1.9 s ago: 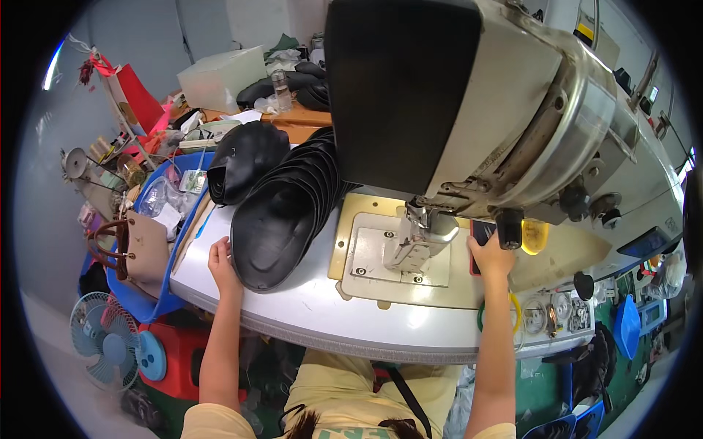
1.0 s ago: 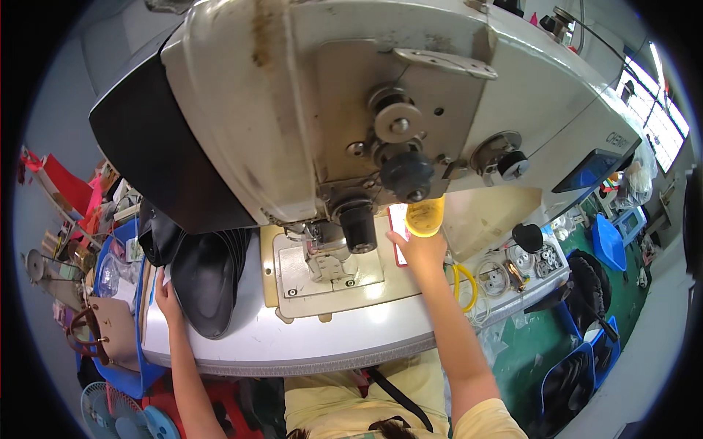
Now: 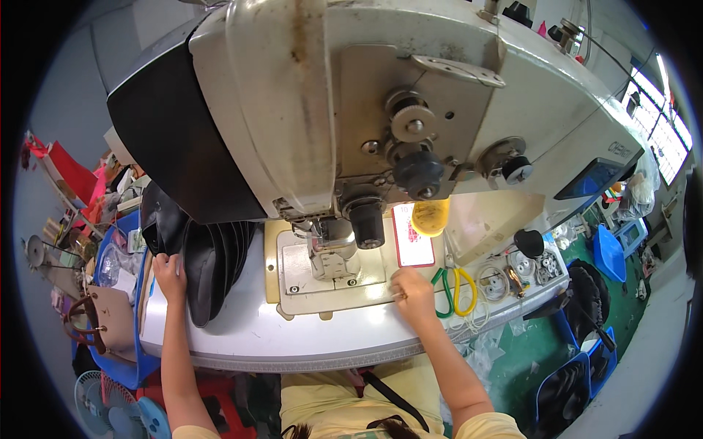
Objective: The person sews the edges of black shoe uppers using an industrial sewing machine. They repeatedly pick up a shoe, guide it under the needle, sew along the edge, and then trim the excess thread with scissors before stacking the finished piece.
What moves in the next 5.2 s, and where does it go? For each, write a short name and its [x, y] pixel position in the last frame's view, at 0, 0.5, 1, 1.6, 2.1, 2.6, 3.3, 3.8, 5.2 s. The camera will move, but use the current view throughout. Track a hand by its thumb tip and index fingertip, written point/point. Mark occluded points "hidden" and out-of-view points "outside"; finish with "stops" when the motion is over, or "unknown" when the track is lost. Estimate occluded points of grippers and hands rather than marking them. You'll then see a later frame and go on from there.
black shoe upper: [163, 219] [160, 216] [158, 222] [153, 219] [156, 222] [154, 221] [145, 227] [140, 226] [289, 319]
left hand: [179, 263]/[174, 254] [175, 261]/[165, 252] [171, 263]/[165, 260] [174, 265]/[168, 265] [171, 268]/[165, 269] [170, 268]/[163, 270] [168, 271]/[160, 272] [162, 276]/[153, 274] [305, 348]/[298, 341]
right hand: [398, 286]/[399, 286] [429, 260]/[429, 262] [423, 262]/[424, 264] [432, 260]/[431, 263] [440, 256]/[435, 253] [426, 222]/[424, 225] [424, 216]/[423, 212] [422, 221]/[419, 219] [324, 330]/[318, 314]

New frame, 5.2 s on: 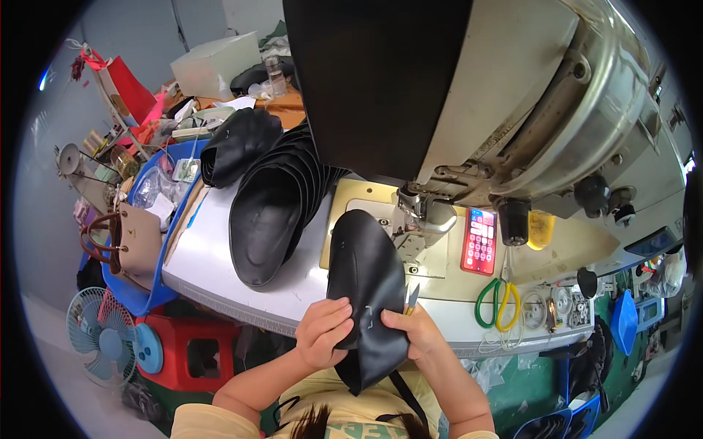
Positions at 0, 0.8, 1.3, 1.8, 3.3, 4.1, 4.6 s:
black shoe upper: [367, 294] [377, 265] [415, 260] stops
yellow thread snips: [411, 304] [430, 285] [461, 266] [456, 266] stops
left hand: [352, 325]/[352, 317] [348, 267]/[363, 249] [401, 237]/[407, 229] [403, 233]/[403, 231] stops
right hand: [380, 311]/[374, 293] [394, 280]/[401, 287] [436, 264]/[434, 248] [431, 265]/[429, 249] [432, 257]/[422, 243] [432, 257]/[421, 242] [429, 257]/[426, 247]

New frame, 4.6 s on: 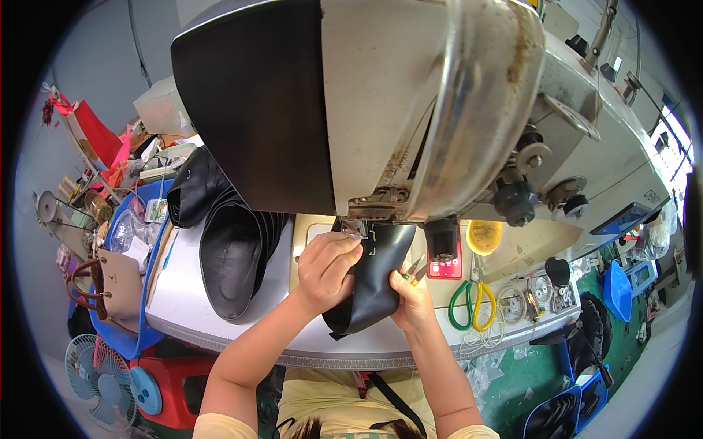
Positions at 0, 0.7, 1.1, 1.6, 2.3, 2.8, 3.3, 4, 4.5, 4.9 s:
yellow thread snips: [414, 274] [415, 274] [414, 275] [415, 275] [414, 275] [414, 275] [416, 276] [430, 265] stops
right hand: [390, 273]/[386, 263] [391, 272]/[381, 258] [392, 272]/[382, 258] [393, 273]/[379, 258] [392, 272]/[378, 258] [392, 273]/[380, 259] [392, 272]/[380, 259] [404, 265]/[402, 252] [408, 263]/[410, 253] [408, 257]/[410, 256]

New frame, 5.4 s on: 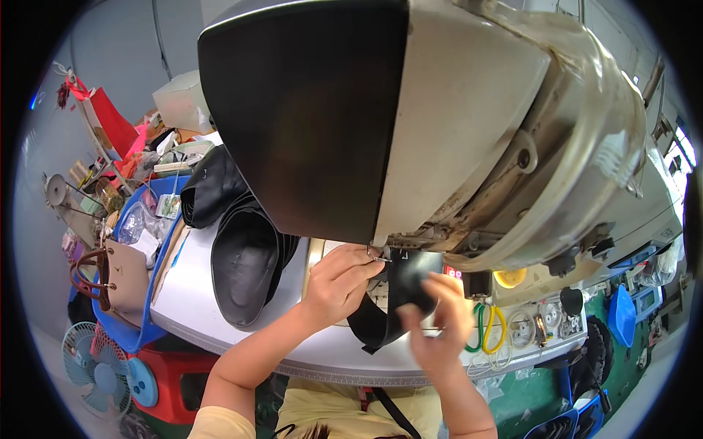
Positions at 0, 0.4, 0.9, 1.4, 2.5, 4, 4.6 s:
black shoe upper: [404, 288] [400, 287] [397, 279] [389, 275] [348, 277] [341, 277] [338, 279]
yellow thread snips: [425, 308] [402, 327] [406, 316] [435, 305] [384, 361] [415, 341] [423, 339]
left hand: [366, 272]/[377, 265] [364, 274]/[374, 265] [363, 265]/[371, 260] [368, 272]/[378, 261] [313, 282]/[323, 260] [317, 291]/[325, 263] [325, 301]/[326, 269]
right hand: [404, 303]/[426, 280] [403, 312]/[398, 282] [409, 300]/[399, 267] [415, 286]/[412, 266] [385, 338]/[379, 317] [403, 311]/[400, 293] [410, 314]/[402, 295]

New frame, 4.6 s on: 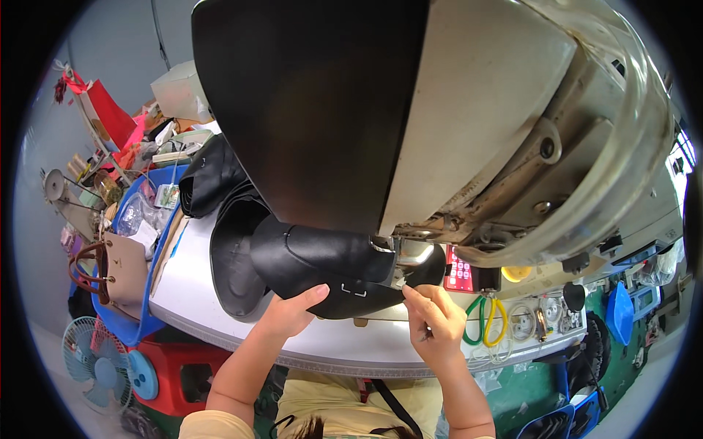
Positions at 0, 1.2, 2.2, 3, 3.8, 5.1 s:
black shoe upper: [341, 270] [355, 277] [366, 294] [374, 290] [415, 268] [315, 305]
yellow thread snips: [426, 331] [403, 330] [440, 314] [450, 286] [413, 335] [346, 335]
left hand: [327, 292]/[328, 259] [289, 264]/[318, 252] [367, 342]/[384, 350] [398, 343]/[414, 362] [347, 258]/[359, 243] [282, 307]/[284, 304]
right hand: [412, 306]/[406, 287] [406, 307]/[392, 280] [443, 296]/[416, 273] [448, 277]/[419, 250] [415, 315]/[409, 303] [343, 337]/[348, 332]

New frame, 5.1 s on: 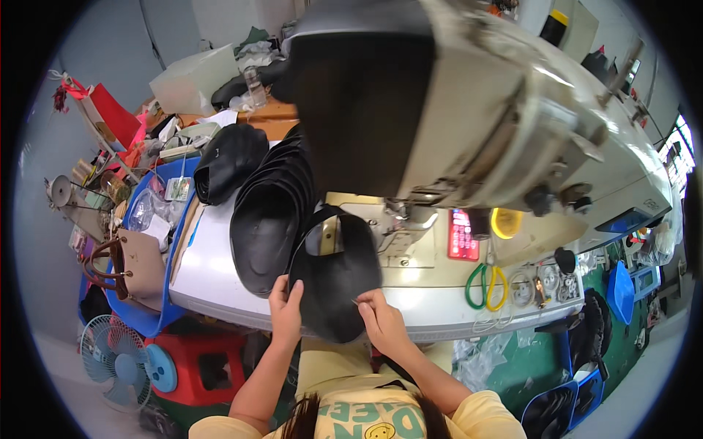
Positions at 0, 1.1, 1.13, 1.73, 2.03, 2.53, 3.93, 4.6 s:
black shoe upper: [334, 274] [306, 274] [292, 269] [256, 231] stops
black shoe upper: [230, 162] [230, 162] [230, 162] [230, 162] [228, 159] [219, 197] [350, 282] [411, 261]
yellow thread snips: [361, 304] [400, 312] [406, 312] [417, 306] [417, 305] [426, 295] [381, 280] hidden
left hand: [301, 282]/[302, 278] [267, 275]/[270, 262] [253, 270]/[258, 259] [225, 196]/[223, 202] [220, 197]/[210, 198] [243, 263]/[233, 269] [324, 310]/[332, 289] [389, 241]/[399, 227]
right hand: [359, 306]/[363, 301] [388, 308]/[397, 304] [396, 310]/[404, 307] [409, 308]/[419, 302] [409, 306]/[420, 302] [407, 298]/[412, 291] [354, 294]/[347, 282] [429, 255]/[440, 240]

